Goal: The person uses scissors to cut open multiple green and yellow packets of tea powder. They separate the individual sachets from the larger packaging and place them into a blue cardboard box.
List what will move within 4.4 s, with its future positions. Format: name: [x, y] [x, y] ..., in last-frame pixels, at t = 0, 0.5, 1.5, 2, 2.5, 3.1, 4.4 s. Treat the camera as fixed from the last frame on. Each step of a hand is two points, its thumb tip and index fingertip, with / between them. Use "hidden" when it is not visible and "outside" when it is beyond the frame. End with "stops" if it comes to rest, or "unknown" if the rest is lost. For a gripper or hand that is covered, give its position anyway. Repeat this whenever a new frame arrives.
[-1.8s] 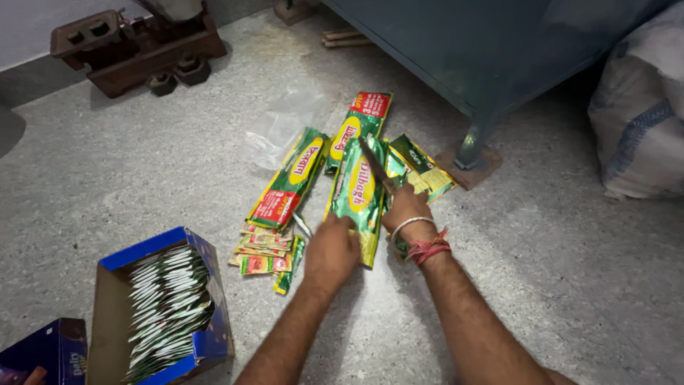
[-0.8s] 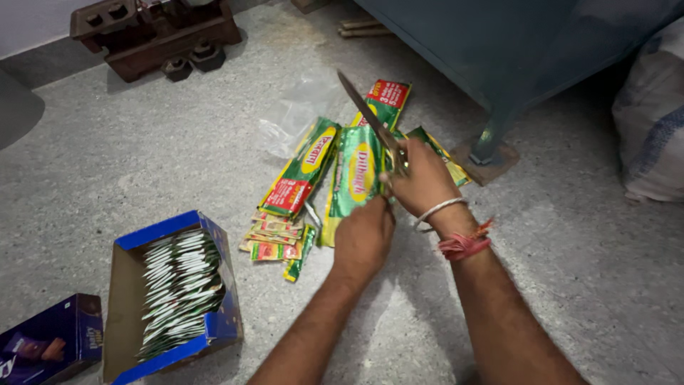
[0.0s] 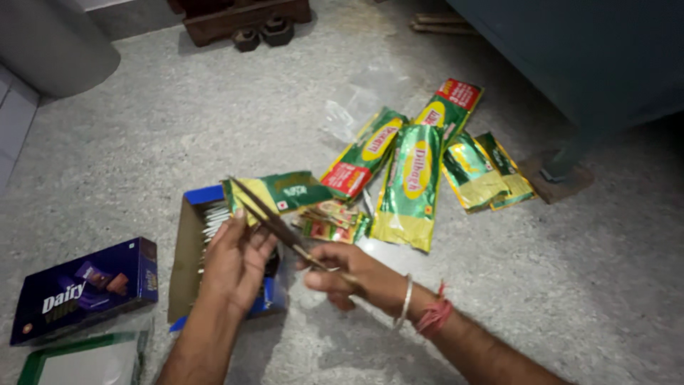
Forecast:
metal scissors: [299, 249] [313, 239] [307, 222] [305, 229] [311, 229] [314, 226] [383, 198]
small green and yellow foil packet: [278, 194] [255, 187] [294, 194] [295, 194] [302, 197] [311, 201] [301, 195]
left hand: [239, 212]/[251, 206] [224, 206]/[240, 197] [263, 214]/[277, 207] [266, 214]/[282, 207] [275, 217]/[292, 211] [282, 217]/[300, 212] [258, 210]/[280, 198]
right hand: [309, 280]/[301, 273] [342, 266]/[327, 271] [324, 261]/[312, 260] [319, 271]/[311, 261] [318, 271]/[311, 259] [319, 264]/[310, 257] [398, 238]/[404, 210]

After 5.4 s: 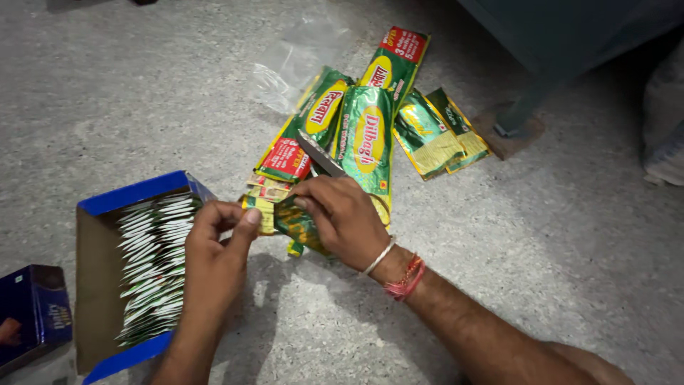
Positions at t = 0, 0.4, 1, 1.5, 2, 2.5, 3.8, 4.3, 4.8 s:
small green and yellow foil packet: [283, 217] [287, 221] [315, 211] [321, 212] [303, 218] [303, 221] [290, 230] [294, 218] [273, 209]
left hand: [256, 214]/[249, 220] [260, 217]/[254, 222] [272, 225]/[283, 205] [282, 232]/[300, 205] [274, 228]/[246, 193] [287, 229]/[291, 219] [268, 226]/[267, 218] [263, 220]/[259, 219] [242, 216]/[237, 195]
right hand: [300, 203]/[298, 193] [297, 198]/[299, 197] [332, 168]/[335, 179] [335, 170]/[337, 179] [310, 192]/[310, 186] [303, 195]/[297, 188] [300, 218]/[297, 206] [317, 194]/[324, 178] [362, 217]/[364, 190]

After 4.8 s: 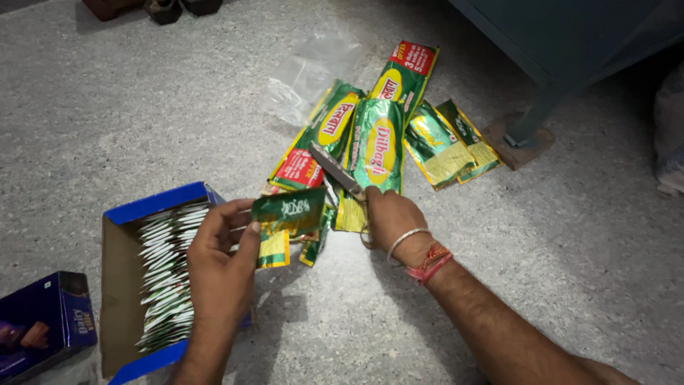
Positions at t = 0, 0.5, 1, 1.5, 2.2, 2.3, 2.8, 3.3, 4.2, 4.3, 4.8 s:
metal scissors: [351, 185] [336, 193] [306, 199] [308, 197] [291, 208] [290, 209] [286, 216] [285, 219] [285, 222] [285, 223] [294, 216]
small green and yellow foil packet: [286, 219] [269, 221] [214, 218] [197, 229] [196, 243] [196, 244] [199, 251] [205, 255] [219, 254] [223, 256] [227, 236]
left hand: [258, 225]/[253, 206] [241, 226]/[241, 212] [186, 211]/[184, 206] [169, 217]/[170, 212] [189, 220]/[189, 212] [190, 223]/[189, 213] [193, 230]/[196, 220] [206, 231]/[207, 219] [221, 229]/[222, 220] [223, 234]/[224, 226] [203, 223]/[202, 217]
right hand: [372, 227]/[374, 200] [342, 225]/[343, 227] [315, 249]/[315, 209] [353, 228]/[334, 180] [336, 231]/[320, 194] [336, 232]/[320, 194] [333, 235]/[315, 201] [330, 242]/[314, 204] [330, 245]/[313, 205] [329, 244]/[312, 205] [345, 239]/[324, 196]

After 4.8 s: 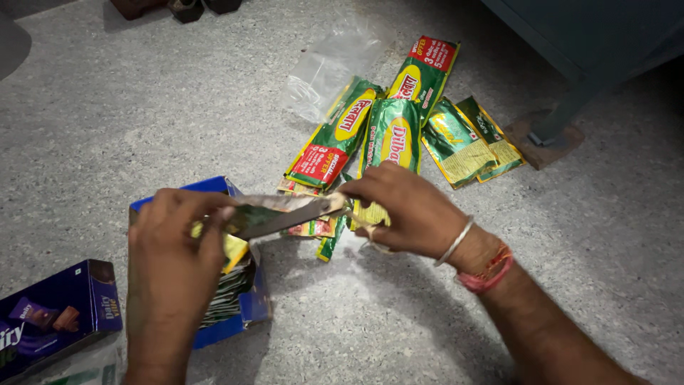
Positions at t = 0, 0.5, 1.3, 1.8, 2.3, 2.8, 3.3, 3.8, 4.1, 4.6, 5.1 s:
metal scissors: [315, 207] [381, 169] [356, 159] stops
small green and yellow foil packet: [248, 227] [291, 229] [317, 256] [266, 245] [296, 202] [297, 214] [306, 210] [309, 208] [312, 201] [324, 189] [346, 220]
strip of yellow and red sachets: hidden hidden hidden hidden hidden hidden hidden hidden hidden [281, 214] [220, 189]
left hand: [226, 214]/[225, 207] [243, 208]/[245, 206] [304, 222]/[301, 224] [230, 209]/[237, 223] [252, 208]/[272, 209] [267, 219]/[280, 201] [270, 224]/[280, 214] [259, 233]/[264, 218] [274, 221]/[276, 208] [260, 212]/[280, 208] [181, 205]/[203, 202]
right hand: [363, 233]/[343, 189] [396, 210]/[405, 180] [314, 241]/[317, 228] [290, 274]/[292, 257] [328, 220]/[324, 213] [318, 220]/[326, 191] [351, 187]/[350, 182] [357, 181]/[355, 183] [359, 180]/[355, 185] [370, 171]/[365, 177] [373, 185]/[367, 180]

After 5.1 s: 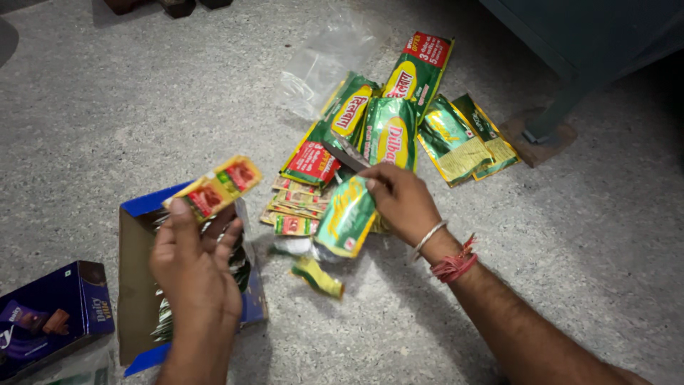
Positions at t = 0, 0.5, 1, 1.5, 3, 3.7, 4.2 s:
small green and yellow foil packet: [344, 219] [313, 311] stops
strip of yellow and red sachets: [216, 188] [299, 207] [303, 210] [308, 211] [337, 283] [318, 275] [342, 274]
left hand: [175, 204]/[199, 201] [269, 211]/[276, 191] [289, 221]/[276, 193] [297, 243]/[292, 220] [295, 220]/[301, 218] [285, 236]/[269, 200] [292, 237]/[285, 208]
right hand: [371, 184]/[365, 178] [321, 205]/[301, 208] [323, 212]/[311, 193] [328, 206]/[317, 184] [340, 259]/[315, 239] [331, 208]/[324, 224] [368, 173]/[351, 175]

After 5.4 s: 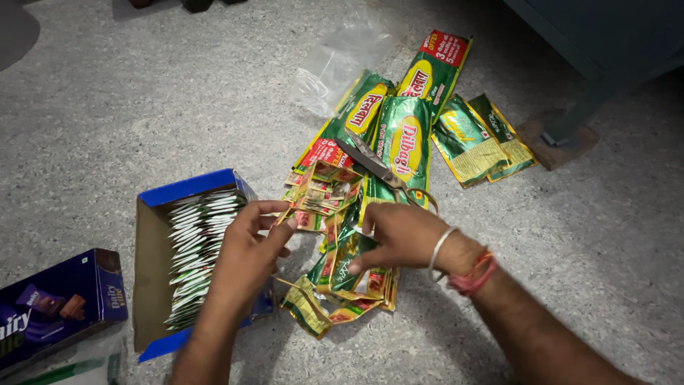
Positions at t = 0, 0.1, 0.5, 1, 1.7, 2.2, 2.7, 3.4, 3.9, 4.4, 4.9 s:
strip of yellow and red sachets: [333, 235] [333, 241] [327, 246] [362, 247] [325, 218] [328, 212] [334, 211] [294, 231] [289, 240] [293, 241] [288, 247]
left hand: [293, 224]/[288, 211] [294, 225]/[288, 210] [289, 221]/[288, 199] [338, 237]/[332, 224] [295, 215]/[294, 203] [301, 215]/[307, 213] [328, 234]/[336, 216] [266, 207]/[276, 194] [254, 209]/[277, 208] [253, 213]/[274, 214] [238, 218]/[254, 218]
right hand: [352, 272]/[371, 235] [344, 283]/[378, 257] [330, 314]/[347, 303] [342, 213]/[345, 211] [318, 233]/[314, 207] [334, 223]/[329, 188] [348, 196]/[326, 203] [309, 246]/[321, 251] [300, 252]/[315, 259] [293, 256]/[295, 255] [291, 269]/[295, 260]

